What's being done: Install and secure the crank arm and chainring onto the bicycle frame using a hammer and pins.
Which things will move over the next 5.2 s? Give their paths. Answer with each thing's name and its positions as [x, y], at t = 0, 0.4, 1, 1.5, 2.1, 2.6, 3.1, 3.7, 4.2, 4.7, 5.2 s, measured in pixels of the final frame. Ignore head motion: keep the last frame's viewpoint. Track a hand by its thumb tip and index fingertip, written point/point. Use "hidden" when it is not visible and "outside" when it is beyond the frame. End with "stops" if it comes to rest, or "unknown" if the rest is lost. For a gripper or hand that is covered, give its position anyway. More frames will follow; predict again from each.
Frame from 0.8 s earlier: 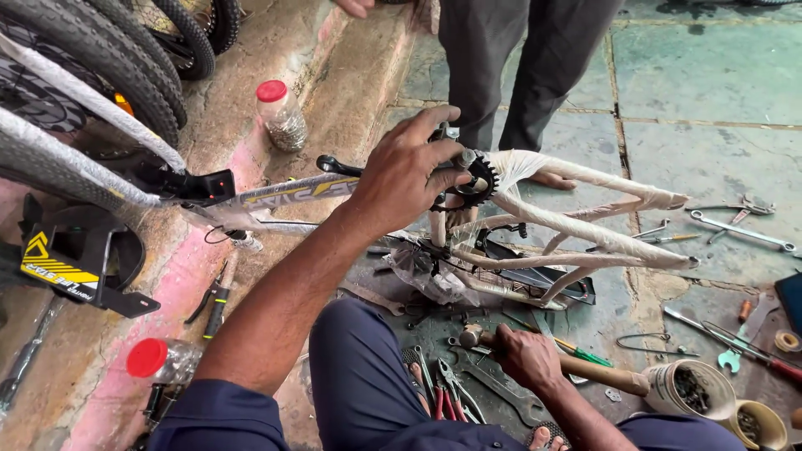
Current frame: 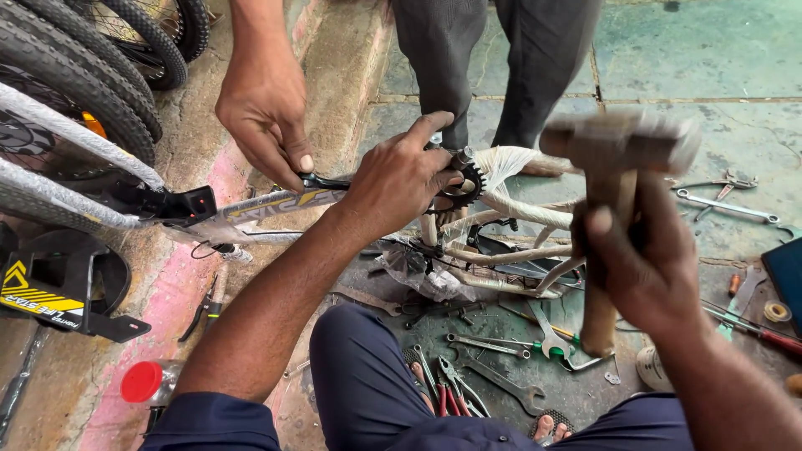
wooden-handled hammer: [609, 207] [603, 164] [587, 206] [599, 160] [498, 361] [484, 368] [506, 357] stops
black crank arm with chainring: [454, 184] [454, 184] [454, 184] [454, 184] [454, 184] [454, 184] [454, 184] [454, 184] [454, 184] [425, 203] [426, 204]
small metal socket punch: [461, 159] [463, 156] [462, 159] [461, 161] [261, 308] hidden hidden hidden hidden hidden hidden
left hand: [456, 182]/[441, 165] [459, 182]/[444, 168] [462, 184]/[444, 171] [460, 184]/[445, 172] [276, 307]/[278, 307] [358, 334]/[356, 324] [371, 315]/[371, 306] [332, 316]/[335, 308] [331, 263]/[334, 257] [379, 207]/[384, 196] [379, 204]/[384, 195]
right hand: [596, 222]/[594, 187] [579, 176]/[572, 157] [545, 191]/[543, 175] [571, 166]/[569, 150] [472, 365]/[462, 354] [489, 400]/[485, 379] [427, 307]/[429, 294] [405, 251]/[418, 215] [493, 205]/[519, 188] [491, 219]/[516, 202] [492, 221]/[516, 204]

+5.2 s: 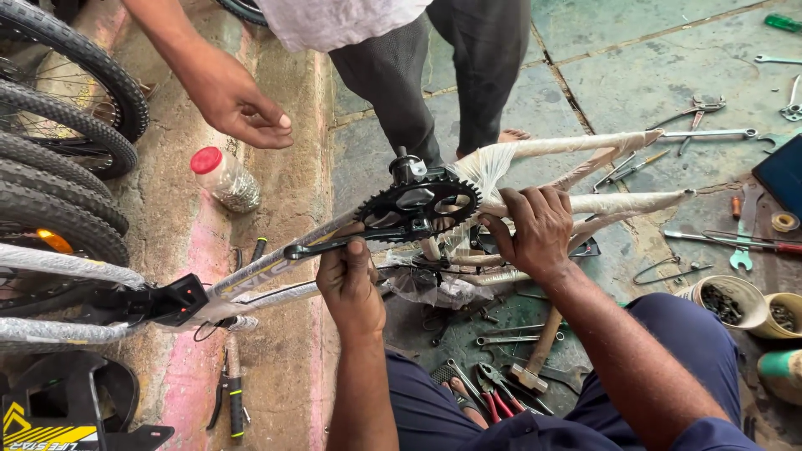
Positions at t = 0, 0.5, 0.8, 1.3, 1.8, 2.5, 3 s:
left hand: [358, 240]/[361, 227] [360, 247]/[360, 232] [360, 248]/[360, 233] [360, 248]/[361, 235] [364, 249]/[360, 237] [366, 237]/[362, 222] [367, 257]/[362, 239]
right hand: [484, 216]/[503, 190] [485, 217]/[504, 191] [483, 218]/[503, 193] [482, 218]/[500, 195] [485, 219]/[499, 195] [504, 182]/[507, 167] [385, 145]/[391, 150]

